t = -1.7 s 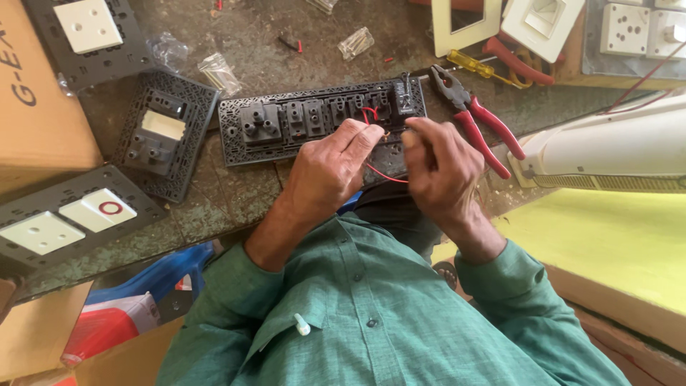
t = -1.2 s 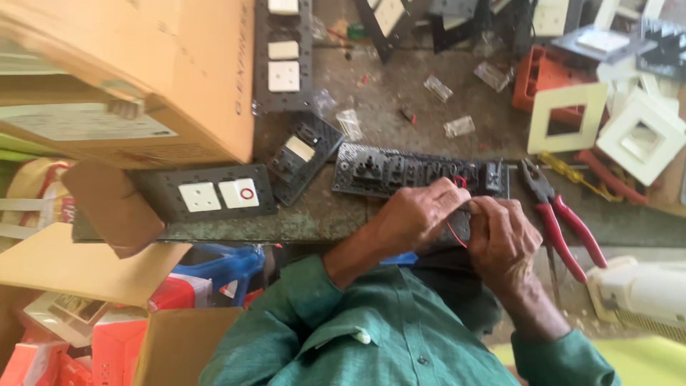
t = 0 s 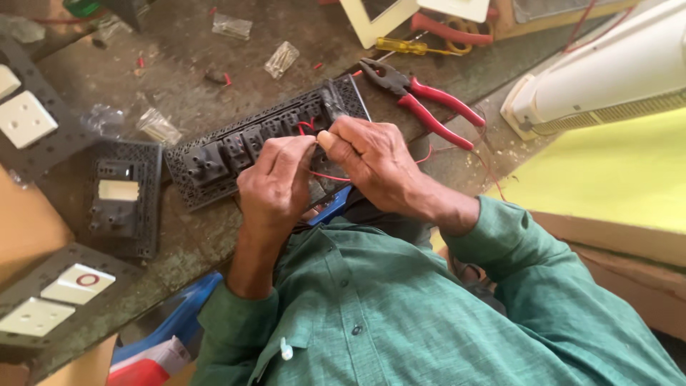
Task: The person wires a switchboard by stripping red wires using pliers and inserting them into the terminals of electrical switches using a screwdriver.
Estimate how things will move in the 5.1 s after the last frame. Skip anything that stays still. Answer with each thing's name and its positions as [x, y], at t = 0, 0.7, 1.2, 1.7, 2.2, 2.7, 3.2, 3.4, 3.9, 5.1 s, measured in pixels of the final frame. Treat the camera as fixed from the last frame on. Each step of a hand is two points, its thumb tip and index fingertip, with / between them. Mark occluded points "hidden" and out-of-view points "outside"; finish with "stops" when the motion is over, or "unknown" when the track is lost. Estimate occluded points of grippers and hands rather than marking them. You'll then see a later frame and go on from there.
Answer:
red-handled pliers: [416, 95] [420, 105] [436, 157] [446, 139] [391, 132] [383, 132] [380, 143] [389, 154] [388, 149] [397, 155]
long red wire: [332, 178] [364, 180] [360, 183] [362, 176] [370, 179] [373, 179] [360, 184] [358, 185] [356, 186] [362, 186]
left hand: [313, 148]/[311, 137] [306, 145]/[304, 132] [308, 148]/[304, 138] [304, 145]/[297, 136] [312, 150]/[306, 138] [315, 151]/[309, 134] [304, 160]/[308, 141] [299, 168]/[310, 143] [296, 167]/[306, 141] [303, 166]/[313, 144]
right hand: [328, 144]/[347, 149] [427, 130]/[431, 107] [443, 177]/[410, 159] [441, 179]/[416, 149] [418, 139]/[407, 91] [413, 139]/[404, 88] [392, 151]/[405, 124] [406, 193]/[397, 159] [420, 171]/[400, 143] [439, 191]/[394, 144]

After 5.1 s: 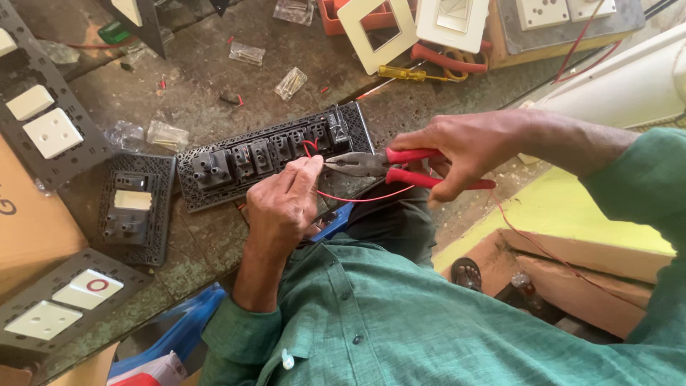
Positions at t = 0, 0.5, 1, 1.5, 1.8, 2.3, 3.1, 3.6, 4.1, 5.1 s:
red-handled pliers: [393, 165] [400, 163] [425, 114] [374, 126] stops
yellow screwdriver: [403, 74] [403, 74] [403, 74] [391, 73] [385, 65] [337, 90] [275, 143] [273, 164] [258, 165] hidden
long red wire: [364, 199] [368, 197] [379, 194] stops
long black switchboard: [273, 153] [273, 153] [273, 153] [271, 162] [268, 165] [268, 177] [267, 183] [266, 186] [270, 183] [262, 194]
left hand: [308, 178]/[317, 157] [314, 176]/[316, 156] [316, 177]/[292, 155] [293, 193]/[252, 141] [295, 195]/[253, 149] [291, 208]/[256, 156] [287, 214]/[267, 158] [288, 214]/[269, 156] [290, 212]/[270, 157] [290, 208]/[255, 179]
right hand: [436, 201]/[394, 159] [436, 183]/[422, 181] [431, 142]/[435, 95] [407, 91]/[405, 69] [401, 73]/[397, 58] [325, 109]/[336, 75] [275, 158]/[261, 124] [257, 177]/[251, 159] [258, 182]/[254, 158] [288, 183]/[258, 158]

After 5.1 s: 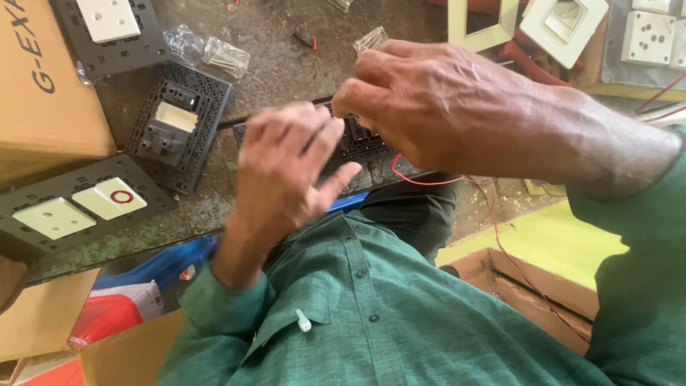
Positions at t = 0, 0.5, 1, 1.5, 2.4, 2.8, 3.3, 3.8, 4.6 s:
yellow screwdriver: hidden hidden hidden [383, 125] hidden hidden hidden hidden [495, 172]
long red wire: [427, 183] [439, 184] [511, 225] [431, 187] [389, 134] [375, 148] [372, 145] [373, 143] [380, 147]
long black switchboard: [348, 137] [348, 137] [348, 137] [348, 137] [348, 137] [348, 137] [348, 137] [348, 137] [398, 125]
left hand: [357, 168]/[338, 124] [416, 191]/[414, 171] [416, 173]/[413, 159] [391, 162]/[388, 155] [392, 142]/[390, 131] [384, 149]/[387, 136] [389, 141]/[386, 135] [392, 138]/[389, 134] [382, 154]/[374, 118]
right hand: [383, 140]/[363, 102] [385, 131]/[359, 111] [383, 137]/[363, 107] [391, 114]/[366, 85] [402, 148]/[401, 133] [399, 152]/[405, 138] [399, 148]/[407, 137] [403, 146]/[411, 139] [410, 149]/[420, 147]

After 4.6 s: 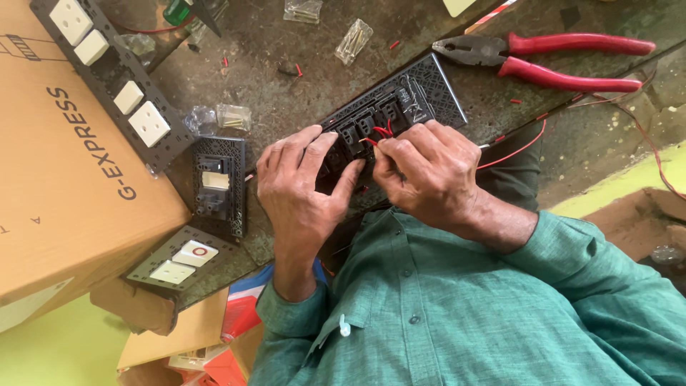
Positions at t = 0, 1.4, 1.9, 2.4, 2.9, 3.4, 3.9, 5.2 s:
yellow screwdriver: [483, 147] [468, 151] [377, 171] [383, 168] [381, 172] [322, 148] [309, 157] [275, 188]
long red wire: [375, 140] [354, 143] [337, 146] [339, 154] [375, 180] stops
long black switchboard: [359, 131] [341, 140] [331, 153] [324, 158] [321, 163] stops
left hand: [358, 162]/[331, 134] [333, 159]/[337, 130] [326, 170]/[329, 144] [324, 173]/[330, 145] [321, 175]/[326, 150] stops
right hand: [381, 150]/[385, 149] [364, 153]/[359, 146] [348, 153]/[344, 152] [347, 161]/[346, 145] [360, 139]/[381, 120] [320, 163]/[313, 122] [305, 162]/[284, 136] [286, 191]/[237, 181]

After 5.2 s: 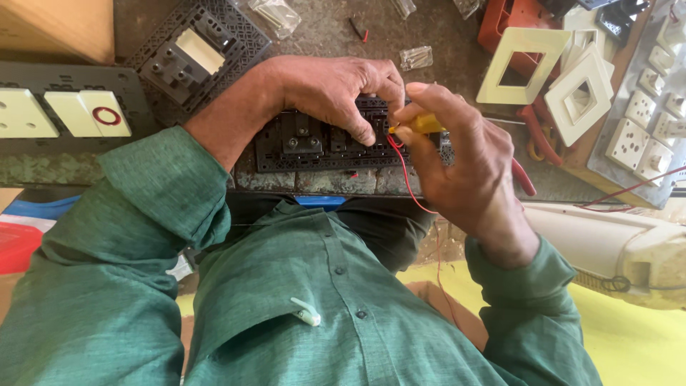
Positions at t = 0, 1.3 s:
right hand: [401, 134]/[420, 90] [426, 136]/[424, 104]

